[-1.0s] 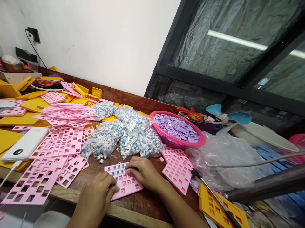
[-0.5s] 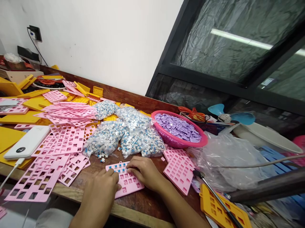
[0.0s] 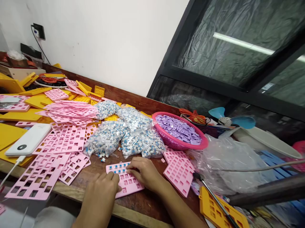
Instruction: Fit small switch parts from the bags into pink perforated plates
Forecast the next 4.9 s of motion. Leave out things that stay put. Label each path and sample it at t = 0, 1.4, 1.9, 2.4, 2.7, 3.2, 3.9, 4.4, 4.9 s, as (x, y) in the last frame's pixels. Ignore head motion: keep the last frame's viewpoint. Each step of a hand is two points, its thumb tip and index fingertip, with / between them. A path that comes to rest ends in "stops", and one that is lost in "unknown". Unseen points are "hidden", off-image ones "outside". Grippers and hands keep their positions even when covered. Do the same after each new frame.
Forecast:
small blue and white switch: hidden (107, 163) hidden hidden hidden (119, 178) hidden hidden hidden
left hand: (114, 182)/(115, 185) (105, 164)/(110, 161) (119, 177)/(126, 176) (123, 181)/(127, 184) (124, 180)/(131, 175) (121, 179)/(123, 179) (122, 175)/(124, 176) (126, 183)/(126, 178) (101, 157)/(97, 143)
right hand: (127, 170)/(126, 171) (121, 155)/(120, 154) (129, 171)/(132, 170) (130, 172)/(132, 168) (132, 169)/(132, 168) (133, 169)/(130, 169) (133, 170)/(130, 169) (132, 169)/(130, 169) (121, 143)/(125, 136)

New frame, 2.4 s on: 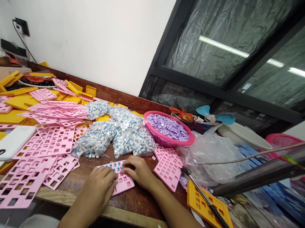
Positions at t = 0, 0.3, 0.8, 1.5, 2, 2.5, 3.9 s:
pink perforated plate with blue switches: (117, 177) (116, 177) (116, 178) (116, 178) (114, 177) (110, 179) (110, 179)
left hand: (113, 181)/(117, 183) (113, 179)/(121, 175) (110, 179)/(112, 179) (111, 175)/(114, 176) (116, 182)/(116, 178) (91, 158)/(87, 144) (93, 166)/(98, 165)
right hand: (121, 171)/(122, 168) (122, 169)/(122, 167) (123, 168)/(120, 169) (123, 169)/(120, 169) (122, 168)/(121, 168) (111, 143)/(116, 136) (104, 159)/(104, 158)

